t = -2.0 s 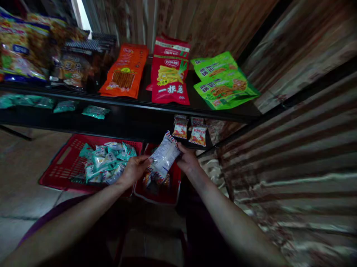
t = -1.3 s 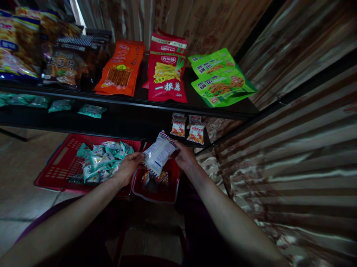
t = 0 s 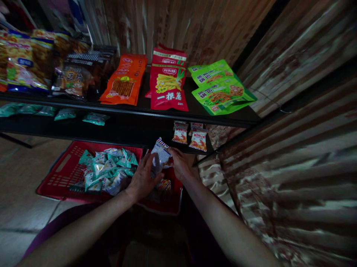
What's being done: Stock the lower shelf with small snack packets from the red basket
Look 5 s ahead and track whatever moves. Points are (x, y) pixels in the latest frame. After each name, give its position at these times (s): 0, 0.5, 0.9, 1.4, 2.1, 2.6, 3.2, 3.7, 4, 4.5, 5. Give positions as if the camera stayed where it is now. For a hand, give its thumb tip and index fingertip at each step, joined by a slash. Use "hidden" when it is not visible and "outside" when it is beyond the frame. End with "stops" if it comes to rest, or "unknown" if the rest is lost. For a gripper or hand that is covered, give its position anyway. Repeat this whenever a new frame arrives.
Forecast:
small white and orange snack packet with striped edges: (160, 154) (151, 157) (145, 160) (144, 158) (143, 157) (146, 162) (155, 159) (155, 159) (154, 158) (155, 157) (152, 157)
left hand: (161, 173)/(157, 154) (158, 169)/(151, 154) (147, 159)/(146, 153) (134, 147)/(143, 146) (130, 147)/(136, 145) (134, 148)/(139, 148) (148, 155)/(150, 156) (154, 161)/(154, 157) (153, 160)/(153, 157) (153, 161)/(152, 159) (149, 159)/(151, 157)
right hand: (168, 148)/(168, 148) (153, 155)/(154, 150) (163, 153)/(163, 153) (154, 165)/(156, 160) (155, 170)/(155, 162) (156, 165)/(153, 162) (158, 161)/(159, 159) stops

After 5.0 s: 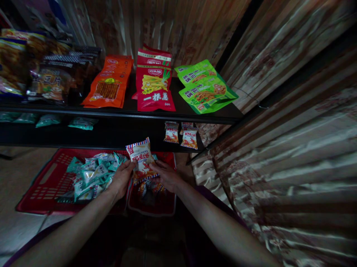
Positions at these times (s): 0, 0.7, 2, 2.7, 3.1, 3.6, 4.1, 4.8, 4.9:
small white and orange snack packet with striped edges: (142, 159) (143, 157) (134, 154) (134, 156) (136, 159) (145, 154) (144, 153) (129, 148) (137, 150)
left hand: (139, 162)/(141, 160) (141, 162)/(141, 161) (134, 165)/(132, 159) (134, 170)/(133, 162) (134, 173)/(133, 164) (143, 168)/(143, 162) (145, 166)/(143, 160) (134, 162)/(131, 155) (140, 162)/(136, 155)
right hand: (150, 164)/(149, 162) (150, 168)/(151, 162) (142, 168)/(145, 159) (139, 173)/(141, 163) (140, 177)/(142, 166) (149, 171)/(153, 159) (149, 169)/(151, 158) (142, 168)/(147, 147) (150, 163)/(159, 147)

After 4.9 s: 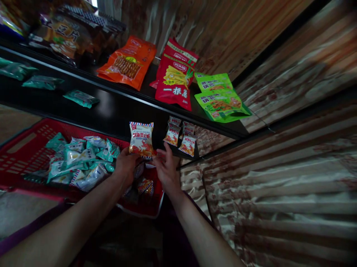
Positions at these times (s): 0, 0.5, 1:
small white and orange snack packet with striped edges: (141, 140) (151, 137) (151, 140)
left hand: (142, 154)/(139, 146) (150, 153)/(147, 143) (150, 152)/(148, 144)
right hand: (154, 157)/(164, 143) (162, 149)/(166, 143) (171, 143)/(176, 136)

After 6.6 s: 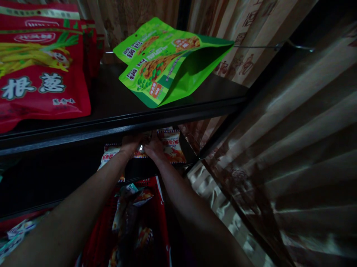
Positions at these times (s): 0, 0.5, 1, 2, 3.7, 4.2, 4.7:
right hand: (142, 140)/(147, 128) (147, 139)/(149, 127) (148, 139)/(148, 126) (150, 140)/(145, 134) (146, 144)/(148, 130) (143, 140)/(145, 128) (142, 140)/(146, 130)

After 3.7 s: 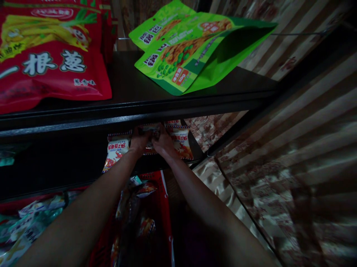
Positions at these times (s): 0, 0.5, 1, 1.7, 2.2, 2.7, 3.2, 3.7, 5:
left hand: (150, 131)/(146, 127) (150, 129)/(146, 126) (150, 128)/(146, 126) (147, 135)/(147, 130) (148, 142)/(145, 134) (148, 142)/(143, 134) (147, 142)/(141, 133) (135, 146)/(136, 134) (113, 158)/(110, 147)
right hand: (154, 137)/(156, 124) (151, 133)/(153, 121) (151, 133)/(154, 124) (153, 134)/(153, 125) (153, 137)/(152, 126) (152, 137)/(152, 129) (153, 131)/(154, 122) (148, 130)/(146, 118) (121, 161)/(115, 155)

